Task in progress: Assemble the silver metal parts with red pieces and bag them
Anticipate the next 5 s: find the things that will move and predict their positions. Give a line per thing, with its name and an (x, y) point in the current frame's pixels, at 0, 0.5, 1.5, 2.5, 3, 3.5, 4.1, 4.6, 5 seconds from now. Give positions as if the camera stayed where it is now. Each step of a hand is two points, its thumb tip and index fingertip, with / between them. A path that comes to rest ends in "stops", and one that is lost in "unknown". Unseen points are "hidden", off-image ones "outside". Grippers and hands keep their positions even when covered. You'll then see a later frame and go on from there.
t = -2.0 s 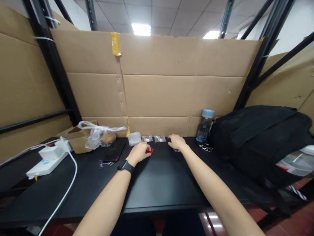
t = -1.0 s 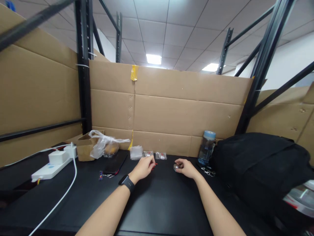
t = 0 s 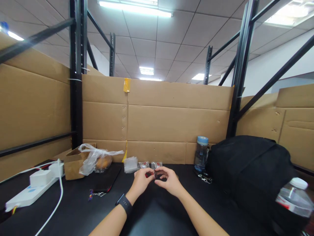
silver metal disc: (158, 174) (158, 173) (156, 175) (162, 197) stops
small red piece: (154, 174) (156, 174) (159, 175) (162, 193) stops
silver metal disc: hidden hidden hidden hidden (174, 177) (173, 176) (171, 171) (159, 171) (157, 172)
left hand: (154, 176)/(156, 175) (155, 174)/(157, 175) (157, 172)/(158, 170) (141, 184)/(145, 183) (144, 183)/(144, 187) (150, 174)/(150, 175) (153, 175)/(153, 174) stops
right hand: (156, 182)/(156, 170) (157, 181)/(158, 173) (161, 178)/(161, 179) (165, 191)/(164, 190) (175, 182)/(171, 174) (174, 181)/(172, 174) (170, 175)/(170, 169) (158, 178)/(158, 168) (156, 179)/(157, 169)

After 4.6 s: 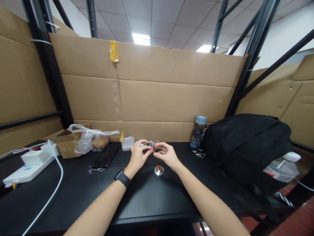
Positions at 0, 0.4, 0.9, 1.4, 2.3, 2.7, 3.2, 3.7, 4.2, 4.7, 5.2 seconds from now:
silver metal disc: (159, 170) (159, 170) (159, 170) (159, 170) (159, 170) (159, 170) (158, 171) (156, 157) (155, 153) (155, 156) (159, 151)
small red piece: (159, 168) (159, 168) (159, 168) (159, 168) (159, 168) (159, 168) (158, 162) (158, 156) (157, 152) (157, 155) (161, 151)
silver metal disc: (156, 149) (154, 150) (154, 150) (155, 151) (153, 154) (150, 156) (150, 158) (153, 156) (154, 153) (154, 157) (158, 151)
left hand: (151, 150)/(153, 150) (150, 150)/(152, 150) (152, 149)/(153, 150) (153, 152)/(154, 153) (154, 159)/(156, 151) (150, 161)/(153, 154) (152, 155)/(154, 156) (150, 154)/(151, 155) (153, 151)/(154, 152) (153, 158)/(155, 160) (127, 147)/(127, 147)
right hand: (155, 155)/(155, 146) (153, 156)/(154, 147) (156, 150)/(155, 148) (155, 154)/(156, 155) (156, 156)/(156, 157) (158, 156)/(157, 157) (157, 166)/(157, 161) (158, 157)/(157, 158) (156, 152)/(156, 152) (154, 162)/(153, 151) (158, 157)/(157, 147)

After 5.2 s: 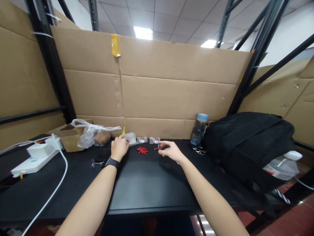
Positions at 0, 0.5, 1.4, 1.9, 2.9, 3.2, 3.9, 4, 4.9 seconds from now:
silver metal disc: (159, 147) (166, 141) (166, 161) (162, 161) hidden hidden hidden hidden hidden
small red piece: (162, 147) (169, 141) (167, 159) (162, 159) hidden hidden hidden hidden hidden
silver metal disc: (158, 147) (165, 141) hidden hidden hidden hidden hidden hidden hidden
small red piece: (156, 148) (163, 141) hidden hidden hidden hidden hidden hidden hidden
small clear plastic bag: hidden (151, 142) (158, 157) (158, 157) (160, 159) (158, 150) (158, 157) (158, 158) (157, 150)
left hand: (128, 142)/(128, 143) (150, 148)/(150, 149) (158, 173)/(164, 165) (157, 174)/(165, 168) (153, 161)/(156, 156) (152, 154)/(152, 154) (151, 160)/(154, 158) (153, 159)/(154, 159) (151, 150)/(150, 155)
right hand: (159, 152)/(158, 143) (166, 145)/(166, 137) (169, 165)/(167, 161) (163, 164)/(162, 161) (165, 159)/(163, 154) (162, 155)/(163, 155) (161, 159)/(157, 149) (160, 163)/(156, 156) (162, 151)/(161, 143)

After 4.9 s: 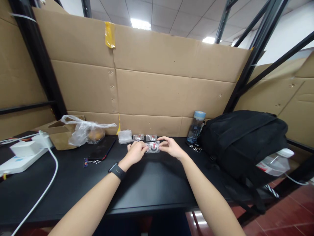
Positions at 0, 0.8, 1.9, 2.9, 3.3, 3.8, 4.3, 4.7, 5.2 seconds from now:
small clear plastic bag: (153, 147) (155, 147) (166, 139) (162, 138) stops
silver metal disc: hidden hidden (168, 148) (167, 147) (167, 147) (167, 146) (167, 146) (169, 141) (163, 140)
left hand: (148, 147)/(146, 153) (150, 149)/(149, 152) (135, 151)/(139, 148) (141, 151)/(143, 150) (141, 151)/(143, 151) (142, 150)/(143, 151) (148, 146)/(149, 148) (149, 147)/(150, 146) (149, 145)/(150, 145)
right hand: (158, 149)/(157, 141) (160, 148)/(160, 141) (170, 139)/(169, 138) (166, 151)/(165, 146) (166, 151)/(166, 146) (166, 151)/(166, 144) (166, 150)/(167, 144) (166, 143)/(167, 138) (161, 145)/(162, 138)

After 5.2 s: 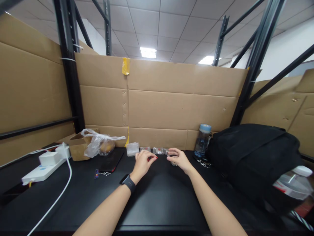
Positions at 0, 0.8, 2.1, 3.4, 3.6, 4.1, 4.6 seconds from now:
silver metal disc: (169, 153) (160, 159) (157, 164) (160, 176) stops
small red piece: (156, 158) (158, 160) (160, 163) (161, 174) stops
silver metal disc: hidden hidden hidden (174, 160) (171, 157) (160, 159) (159, 159)
small red piece: hidden hidden hidden hidden (150, 168) (157, 162) (157, 160)
left hand: (156, 158)/(156, 158) (157, 157)/(157, 158) (161, 167)/(160, 165) (150, 168)/(151, 167) (150, 168)/(149, 169) (157, 162)/(158, 161) (157, 160)/(158, 161)
right hand: (168, 158)/(168, 151) (159, 165)/(160, 155) (161, 162)/(161, 163) (174, 165)/(172, 159) (171, 163)/(169, 156) (159, 166)/(158, 155) (158, 166)/(159, 155)

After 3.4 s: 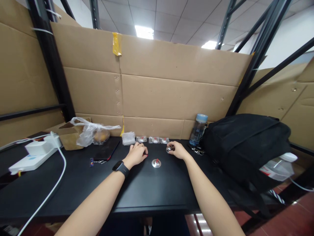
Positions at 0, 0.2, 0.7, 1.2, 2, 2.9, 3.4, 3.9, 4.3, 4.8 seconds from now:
silver metal disc: (156, 163) (156, 163) (156, 163) (156, 163) (156, 163) (156, 163) (157, 159) (155, 146) (155, 148) (155, 148)
small red piece: (158, 161) (158, 161) (158, 161) (158, 161) (158, 161) (158, 161) (159, 157) (157, 146) stops
silver metal disc: (169, 148) (167, 145) (156, 147) (155, 147) (154, 145) (151, 151) (151, 150) (153, 146) (154, 148) (154, 148)
small red piece: hidden (146, 155) (153, 150) (153, 148) (153, 146) (149, 150) (149, 149) (150, 146) (152, 148) (153, 147)
left hand: (146, 155)/(147, 155) (146, 155)/(145, 157) (153, 150)/(153, 149) (153, 148)/(154, 149) (153, 147)/(153, 149) (152, 149)/(153, 150) (150, 148)/(151, 150) (151, 146)/(152, 146) (152, 148)/(153, 148) (153, 149)/(154, 150)
right hand: (170, 153)/(167, 147) (167, 151)/(165, 144) (155, 154)/(154, 144) (154, 154)/(155, 144) (155, 148)/(156, 148) (156, 155)/(156, 151) (158, 158)/(157, 159) (156, 146)/(156, 146) (155, 147)/(155, 144) (155, 155)/(154, 143)

